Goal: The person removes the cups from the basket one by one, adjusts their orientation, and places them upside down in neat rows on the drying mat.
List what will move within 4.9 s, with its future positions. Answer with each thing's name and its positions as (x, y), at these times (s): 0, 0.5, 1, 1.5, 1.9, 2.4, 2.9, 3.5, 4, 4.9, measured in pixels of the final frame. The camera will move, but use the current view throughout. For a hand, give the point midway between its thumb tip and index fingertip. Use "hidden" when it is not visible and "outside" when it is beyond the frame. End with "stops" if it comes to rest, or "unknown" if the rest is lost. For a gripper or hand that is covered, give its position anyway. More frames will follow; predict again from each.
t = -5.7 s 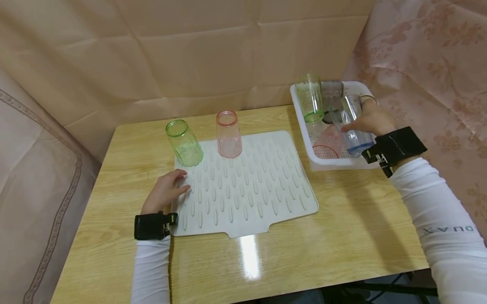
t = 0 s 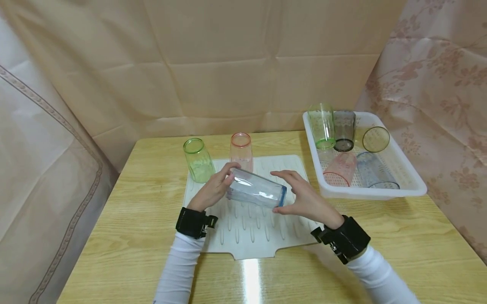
translucent blue cup: (256, 188) (254, 188) (254, 188) (261, 185) (273, 181) (281, 174) (284, 166) (287, 162) (287, 161) (283, 155)
left hand: (238, 172) (235, 172) (236, 173) (236, 171) (233, 182) (225, 185) (221, 188) (219, 187) stops
right hand: (272, 191) (271, 193) (272, 192) (279, 188) (288, 182) (294, 174) (295, 163) (296, 158) (295, 153) (283, 142)

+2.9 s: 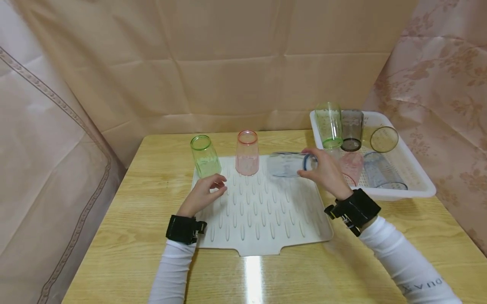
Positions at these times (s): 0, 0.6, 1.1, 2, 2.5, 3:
translucent blue cup: (291, 165) (294, 161) (294, 160) (290, 154) stops
right hand: (302, 162) (303, 157) (302, 152) (290, 141) (290, 139) (294, 138)

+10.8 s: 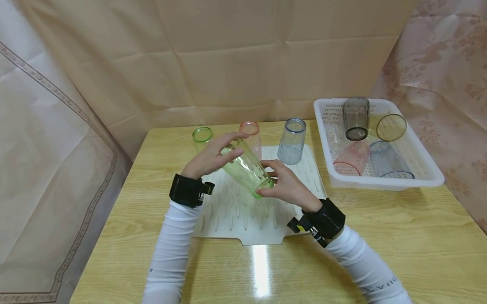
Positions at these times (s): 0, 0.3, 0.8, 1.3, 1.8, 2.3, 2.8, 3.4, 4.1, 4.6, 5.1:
translucent green cup: (247, 168) (247, 168) (246, 163) (247, 161) (247, 161) (247, 162) (240, 166) (226, 177) (214, 177) (208, 178) (207, 174)
left hand: (247, 143) (246, 146) (237, 141) (234, 141) (233, 143) (218, 153) (206, 174) (198, 180) (193, 183) stops
right hand: (257, 177) (258, 177) (263, 170) (265, 168) (266, 167) (266, 166) (258, 168) (236, 175) (218, 175) (204, 172) (198, 165)

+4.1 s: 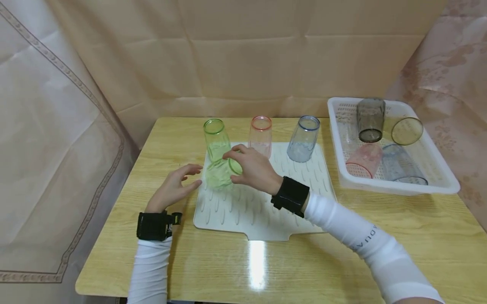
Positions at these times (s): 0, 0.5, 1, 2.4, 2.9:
left hand: (203, 175) (201, 175) (201, 177) (209, 182) (218, 187)
right hand: (228, 169) (214, 165) (209, 157) (248, 155) (272, 141)

